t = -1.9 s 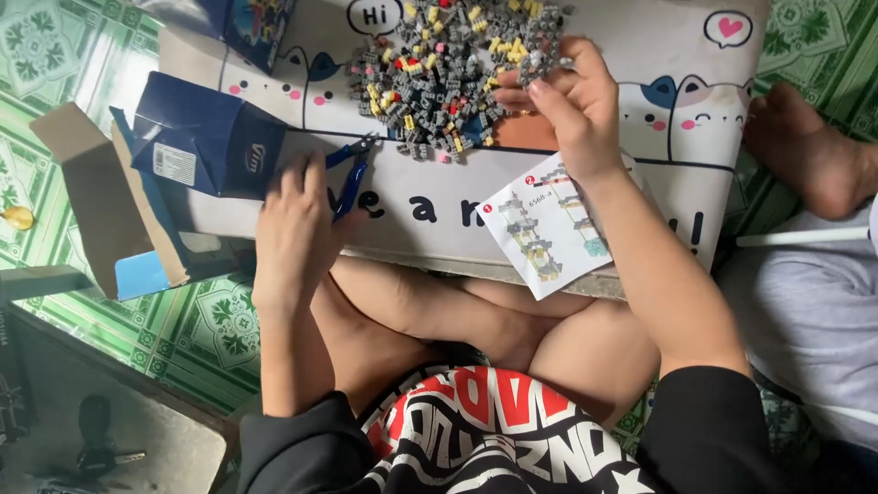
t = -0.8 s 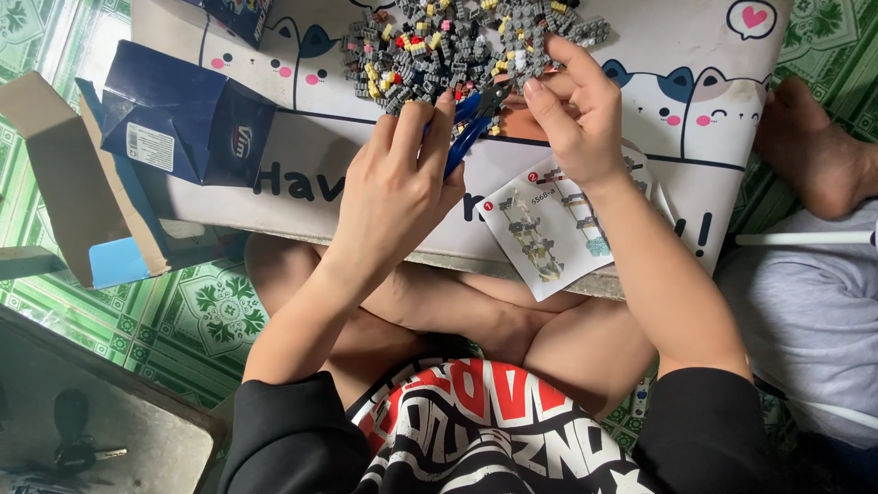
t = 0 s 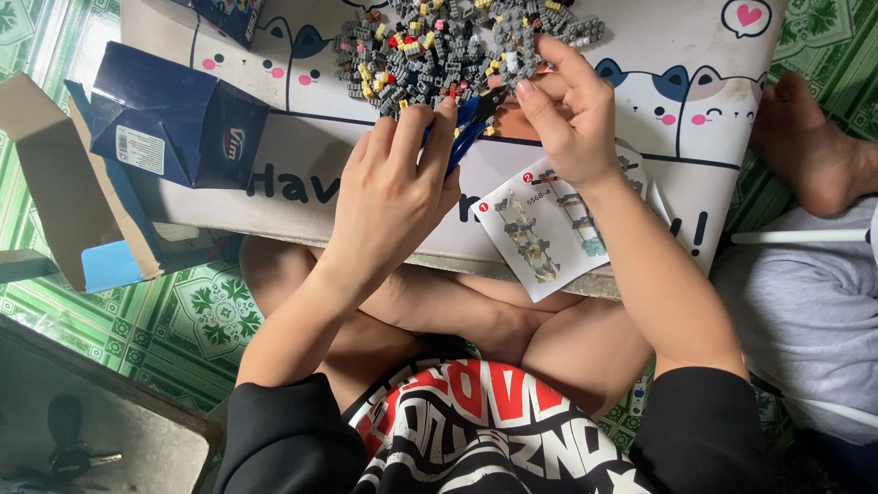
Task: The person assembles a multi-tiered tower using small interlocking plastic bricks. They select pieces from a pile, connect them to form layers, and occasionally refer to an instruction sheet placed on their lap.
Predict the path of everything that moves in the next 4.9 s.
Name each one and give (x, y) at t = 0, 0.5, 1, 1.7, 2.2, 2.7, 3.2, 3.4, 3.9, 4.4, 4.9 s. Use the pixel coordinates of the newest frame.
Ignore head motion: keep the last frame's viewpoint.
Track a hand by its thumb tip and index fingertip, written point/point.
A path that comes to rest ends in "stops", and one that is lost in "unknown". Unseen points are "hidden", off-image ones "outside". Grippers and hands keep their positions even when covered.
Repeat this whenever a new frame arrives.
blue-handled cutting pliers: (469, 119) (466, 130) (358, 134) (462, 138) (462, 139) (458, 139) (461, 143) (461, 141) (468, 142) (469, 142) (468, 149)
grey brick tower assembly: (519, 58) (524, 54) (525, 57) (513, 61) (513, 60) (512, 63) (506, 67) stops
left hand: (443, 160)/(447, 95) (444, 166)/(454, 104) (371, 176)/(327, 101) (449, 169)/(446, 110) (450, 175)/(448, 114) (446, 176)/(442, 114) (449, 183)/(444, 116) (446, 177)/(444, 116) (449, 179)/(452, 118) (450, 177)/(453, 115) (447, 182)/(455, 124)
right hand: (527, 94)/(535, 45) (533, 88)/(539, 37) (536, 86)/(531, 33) (528, 94)/(525, 49) (530, 94)/(530, 45) (530, 95)/(528, 51) (524, 99)/(520, 56) stops

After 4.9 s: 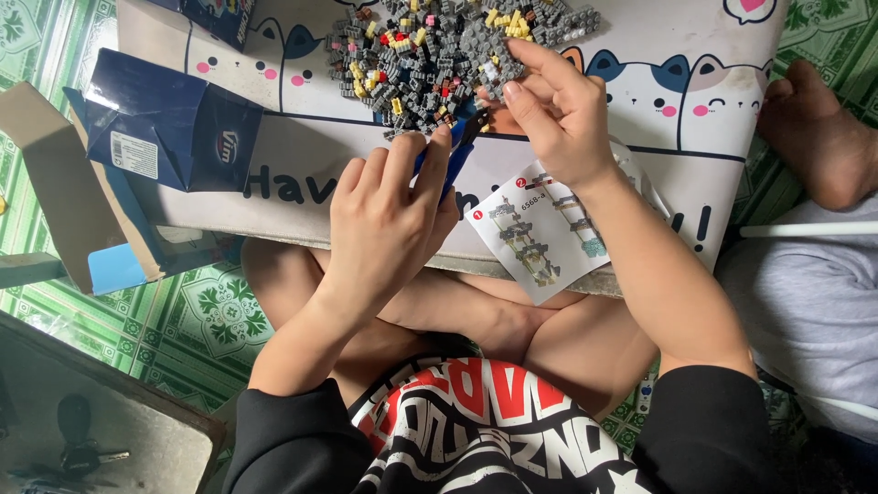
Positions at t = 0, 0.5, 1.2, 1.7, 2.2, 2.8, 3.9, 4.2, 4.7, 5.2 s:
blue-handled cutting pliers: (456, 148) (458, 143) (454, 147) (448, 150) (451, 149) (451, 155) (308, 125) stops
grey brick tower assembly: (495, 66) (494, 66) (493, 69) (494, 70) (491, 74) (494, 75) (526, 36) stops
left hand: (438, 181)/(443, 122) (439, 179)/(444, 118) (439, 184)/(440, 120) (437, 187)/(433, 125) (442, 187)/(438, 119) (443, 192)/(439, 125) (525, 32)/(515, 22) (522, 58)/(512, 23) (503, 42)/(500, 34) (509, 41)/(505, 23)
right hand: (512, 93)/(509, 48) (512, 95)/(508, 48) (515, 96)/(505, 53) (517, 97)/(509, 51) (513, 97)/(500, 53) (518, 99)/(503, 54) (552, 51)/(534, 9) (560, 39)/(549, 23) (550, 47)/(558, 10) (550, 52)/(557, 15)

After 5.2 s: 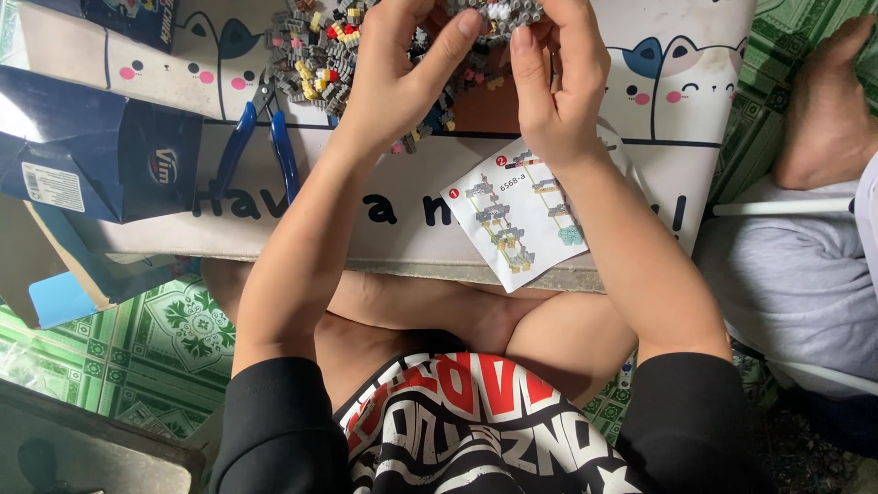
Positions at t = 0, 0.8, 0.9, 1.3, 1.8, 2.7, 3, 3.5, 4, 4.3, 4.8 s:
grey brick tower assembly: (497, 14) (491, 11) (490, 11) (490, 13) (496, 6) outside outside outside outside outside (483, 36)
left hand: (475, 24)/(470, 3) (479, 27)/outside (479, 27)/outside (478, 30)/outside (478, 25)/outside (462, 3)/outside outside outside outside outside (450, 29)/outside
right hand: (521, 33)/outside (515, 39)/outside (514, 40)/outside (512, 45)/outside (515, 39)/outside (560, 19)/outside (497, 252)/(502, 264) (321, 479)/(329, 484) (386, 355)/(347, 358) (610, 1)/(583, 6) (528, 50)/(516, 37)

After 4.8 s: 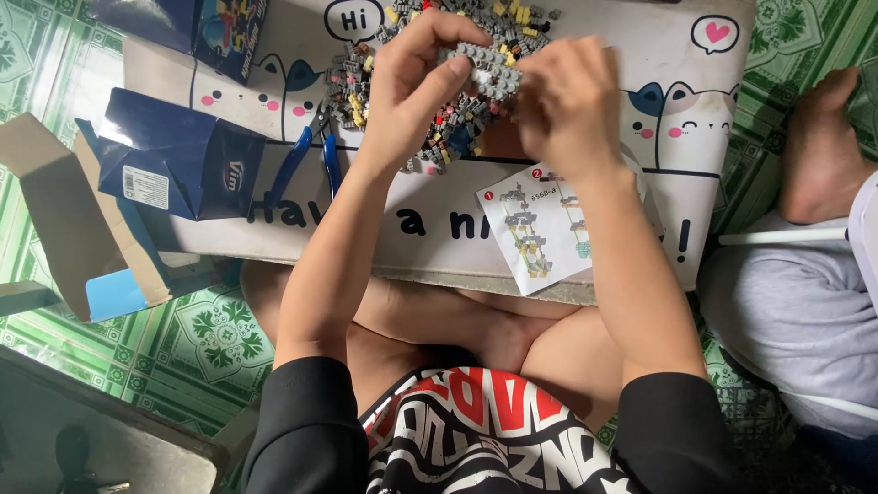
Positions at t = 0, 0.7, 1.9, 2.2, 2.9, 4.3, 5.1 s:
grey brick tower assembly: (487, 71) (507, 193) stops
small grey and white brick section: hidden hidden hidden hidden hidden (466, 38) (507, 57)
left hand: (461, 67)/(482, 43) (503, 96)/(518, 55) (418, 19)/(451, 25) (430, 30)/(463, 31) (409, 24)/(434, 21) (451, 54)/(476, 29) (495, 82)/(515, 40)
right hand: (527, 85)/(516, 74) (544, 63)/(551, 43) (552, 79)/(544, 78) (534, 104)/(529, 97) (529, 82)/(504, 79) (524, 73)/(528, 60) (513, 83)/(523, 74)

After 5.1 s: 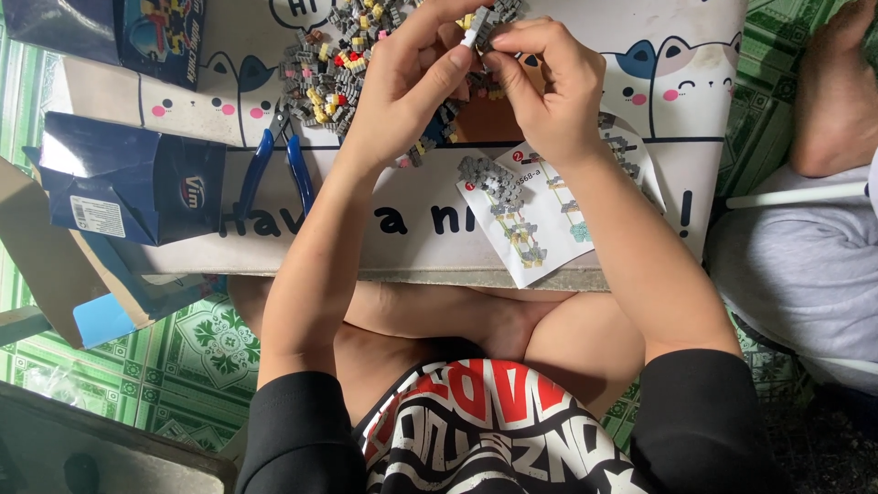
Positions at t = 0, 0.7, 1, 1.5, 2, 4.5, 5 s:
small grey and white brick section: (479, 26) (491, 61) (487, 54) (493, 40) (494, 44) hidden hidden
left hand: (467, 56)/(485, 6) (470, 67)/(503, 43) (466, 66)/(502, 29) (465, 62)/(486, 25) (473, 64)/(491, 33) (451, 37)/(458, 22) (446, 35)/(453, 21)
right hand: (489, 55)/(498, 44) (477, 61)/(500, 16) (482, 64)/(512, 29) (483, 62)/(494, 54) (488, 63)/(500, 58) (493, 125)/(507, 136) (483, 175)/(496, 146)

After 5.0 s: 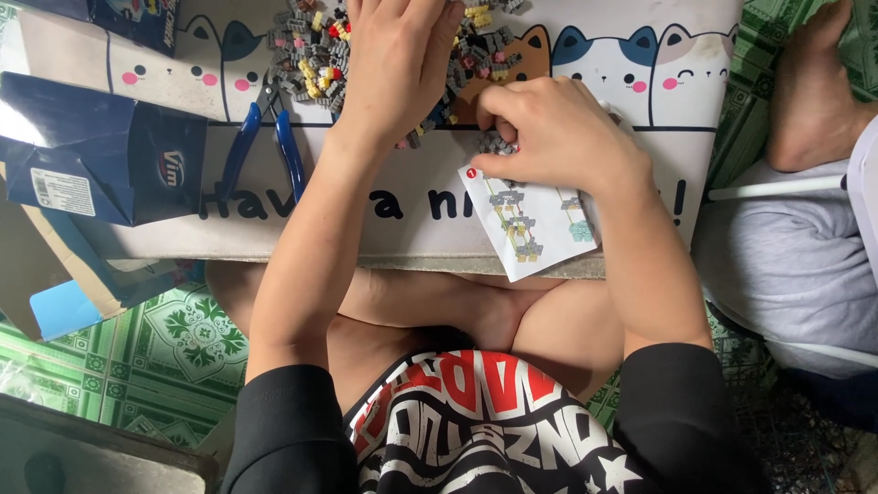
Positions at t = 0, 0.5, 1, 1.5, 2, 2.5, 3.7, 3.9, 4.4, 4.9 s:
grey brick tower assembly: (494, 147) (504, 164) (495, 165) (495, 165) (495, 165) (485, 123) (475, 117) (480, 122) (487, 110) (490, 115)
small grey and white brick section: hidden hidden hidden (511, 30) (521, 5) hidden (531, 1) stops
left hand: (455, 7)/outside (459, 9)/outside (462, 16)/outside (499, 53)/(508, 6) (498, 168)/(528, 99) (495, 76)/(487, 68) (502, 122)/(503, 83) (476, 138)/(494, 103) (489, 123)/(498, 89) (444, 40)/(461, 38)
right hand: (483, 160)/(498, 130) (482, 134)/(483, 115) (535, 16)/(523, 44) (546, 10)/outside (555, 1)/outside outside (566, 3)/outside outside (551, 2)/outside outside

